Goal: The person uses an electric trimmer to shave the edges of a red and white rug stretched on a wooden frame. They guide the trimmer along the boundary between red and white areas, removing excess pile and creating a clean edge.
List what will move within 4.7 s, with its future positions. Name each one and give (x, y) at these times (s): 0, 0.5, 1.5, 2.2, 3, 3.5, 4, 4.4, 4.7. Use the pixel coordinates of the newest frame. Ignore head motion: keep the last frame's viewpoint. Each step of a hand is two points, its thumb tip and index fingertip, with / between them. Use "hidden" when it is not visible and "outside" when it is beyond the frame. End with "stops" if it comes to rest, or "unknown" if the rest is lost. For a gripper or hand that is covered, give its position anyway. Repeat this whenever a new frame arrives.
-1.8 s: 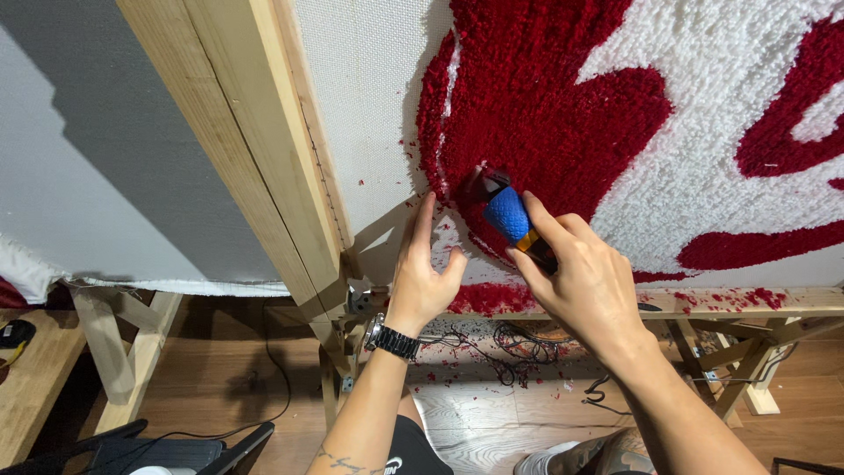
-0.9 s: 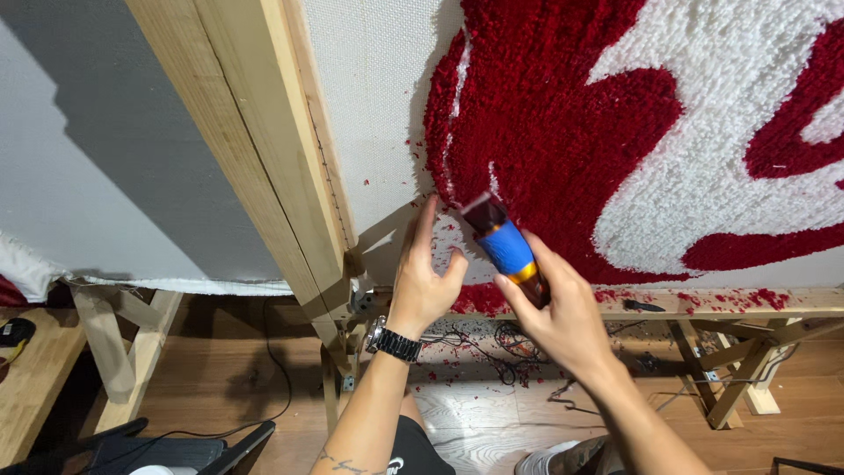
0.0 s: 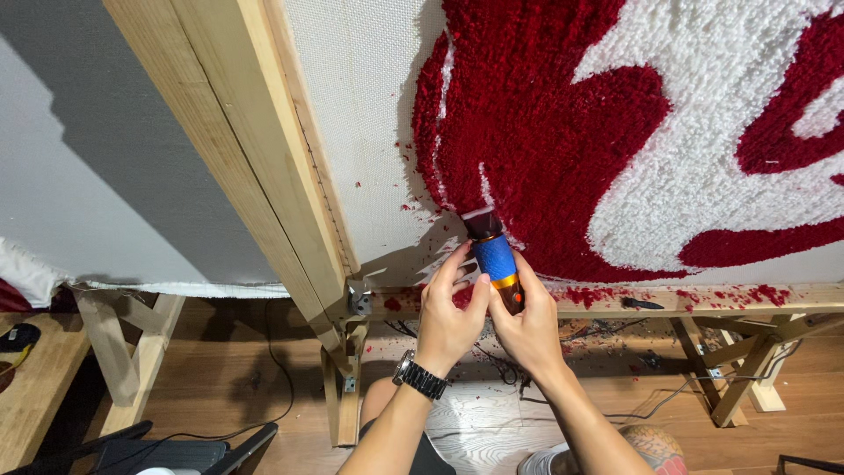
electric trimmer with blue grip: (496, 260) (493, 252) (487, 237) (483, 228) (482, 230) (480, 225) (475, 217) (474, 211) (472, 203)
left hand: (487, 277)/(468, 241) (484, 275)/(463, 237) (480, 264)/(457, 223) (477, 257)/(452, 214) (478, 260)/(453, 215) (473, 254)/(448, 209) (470, 246)/(445, 199) (467, 241)/(442, 193) (464, 234)/(439, 185)
right hand: (486, 287)/(505, 251) (479, 279)/(501, 241) (465, 263)/(493, 225) (461, 256)/(485, 216) (465, 260)/(484, 219) (458, 254)/(482, 214) (450, 247)/(475, 205) (447, 241)/(475, 199) (450, 233)/(474, 188)

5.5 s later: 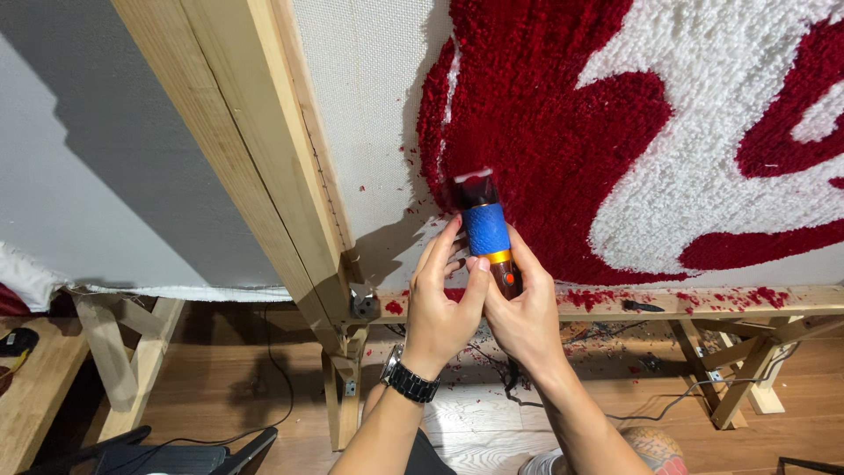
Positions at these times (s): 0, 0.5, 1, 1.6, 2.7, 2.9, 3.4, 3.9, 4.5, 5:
electric trimmer with blue grip: (488, 234) (483, 222) (481, 215) (480, 207) (482, 204) (481, 202) (483, 213) (482, 200) (481, 191) (481, 182)
left hand: (486, 264)/(461, 217) (481, 253)/(457, 205) (476, 248)/(452, 198) (477, 241)/(451, 191) (478, 239)/(452, 189) (477, 237)/(452, 185) (484, 247)/(455, 194) (477, 236)/(451, 184) (477, 229)/(451, 176) (478, 222)/(449, 168)
right hand: (470, 261)/(486, 224) (468, 251)/(485, 212) (465, 244)/(485, 203) (465, 240)/(481, 198) (465, 239)/(482, 193) (466, 235)/(481, 191) (469, 247)/(482, 202) (468, 234)/(481, 189) (468, 226)/(484, 180) (466, 215)/(483, 167)

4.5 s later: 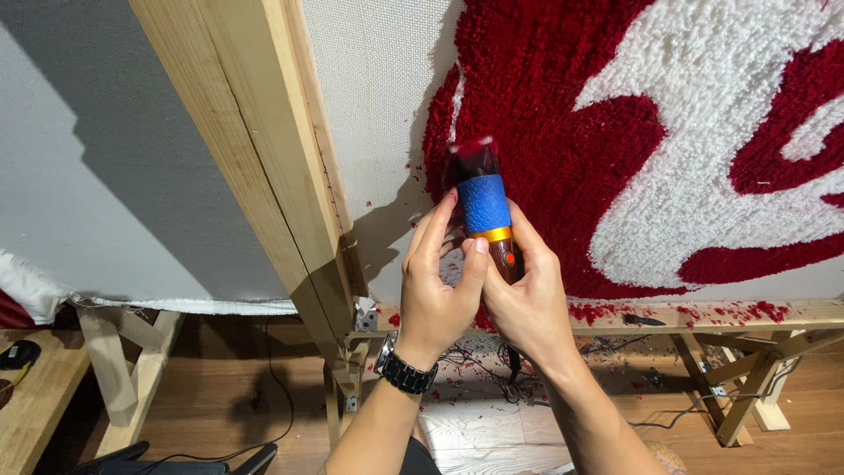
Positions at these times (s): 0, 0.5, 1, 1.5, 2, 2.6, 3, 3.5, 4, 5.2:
electric trimmer with blue grip: (485, 208) (485, 199) (483, 190) (483, 182) (490, 192) (514, 213) (515, 201) (516, 187) (518, 167) (531, 117)
left hand: (482, 245)/(456, 194) (482, 238)/(454, 186) (480, 231)/(452, 175) (478, 221)/(451, 165) (488, 235)/(459, 175) (518, 248)/(486, 195) (516, 239)/(484, 184) (515, 227)/(484, 169) (519, 207)/(484, 148) (534, 171)/(492, 101)
right hand: (473, 242)/(487, 198) (471, 231)/(486, 185) (468, 226)/(486, 178) (463, 218)/(485, 168) (469, 233)/(487, 180) (502, 246)/(516, 203) (502, 236)/(516, 190) (503, 221)/(520, 175) (505, 203)/(520, 154) (516, 170)/(527, 115)

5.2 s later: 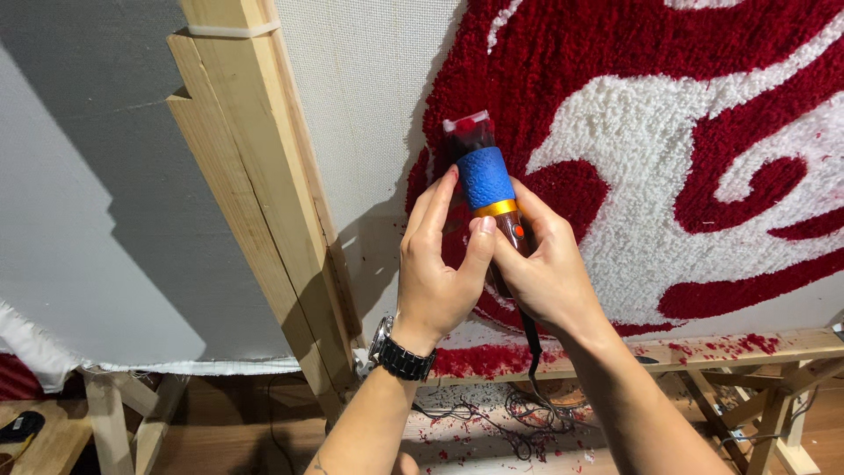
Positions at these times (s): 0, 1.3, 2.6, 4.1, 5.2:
electric trimmer with blue grip: (487, 183) (515, 187) (522, 234) stops
left hand: (490, 226)/(455, 173) (518, 244)/(481, 178) (538, 295)/(500, 234) (536, 296)/(498, 234) (544, 304)/(498, 238)
right hand: (481, 225)/(487, 180) (511, 233)/(521, 174) (512, 264)/(517, 224) (507, 263)/(516, 222) (511, 265)/(525, 222)

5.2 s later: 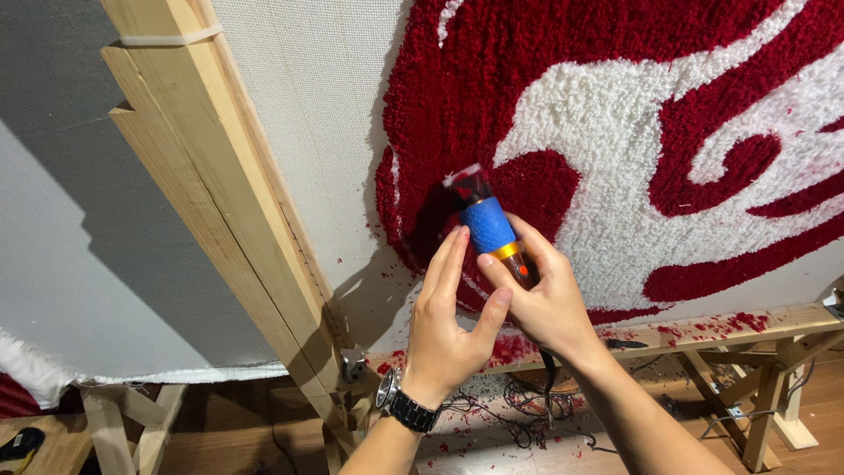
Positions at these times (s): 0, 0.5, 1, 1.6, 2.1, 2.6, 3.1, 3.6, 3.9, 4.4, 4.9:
electric trimmer with blue grip: (491, 228) (500, 311) (527, 342) (549, 363) (548, 386) (556, 398) (557, 399) (553, 387) (545, 387) (532, 393) (532, 392)
left hand: (511, 295)/(465, 230) (486, 318)/(485, 295) (523, 343)/(527, 326) (545, 365)/(548, 347) (546, 369)/(554, 359) (555, 384)/(567, 378) (559, 390)/(569, 380) (575, 393)/(553, 379) (572, 392)/(551, 378) (550, 391)/(530, 372) (552, 393)/(532, 379)
right hand: (481, 256)/(495, 213) (509, 348)/(508, 286) (536, 389)/(539, 321) (554, 412)/(563, 350) (594, 373)/(591, 344) (587, 322)/(582, 327) (587, 319)/(582, 331) (572, 365)/(567, 355) (595, 324)/(591, 301) (637, 345)/(630, 336) (640, 354)/(638, 348)

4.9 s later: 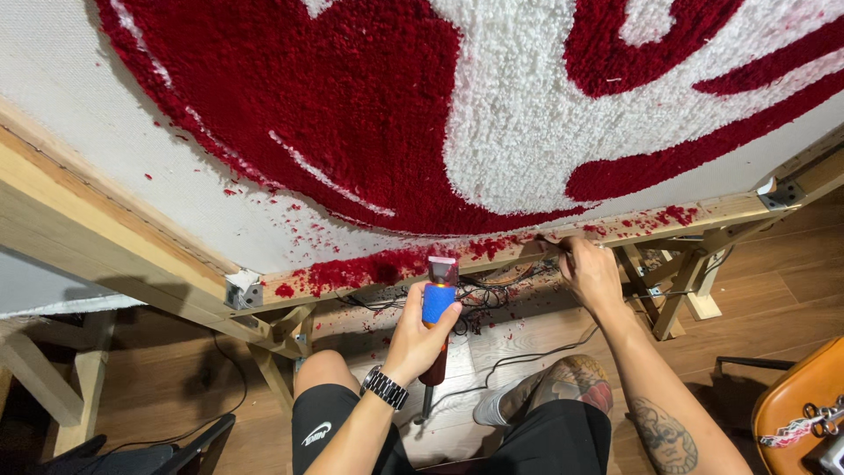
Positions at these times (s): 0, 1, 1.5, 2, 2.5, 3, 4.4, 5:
electric trimmer with blue grip: (438, 307) (447, 310) (443, 311) (444, 307) (454, 301) (455, 299) (440, 298) (437, 300)
small black cleaning brush: (554, 247) (481, 280) (476, 287) (477, 290) (514, 266) (495, 277) (498, 271) (475, 285)
right hand: (564, 256)/(563, 249) (492, 286)/(485, 277) (489, 292)/(477, 283) (492, 296)/(482, 286) (513, 278)/(512, 271) (501, 277)/(492, 270) (510, 280)/(501, 269) (496, 286)/(482, 275)

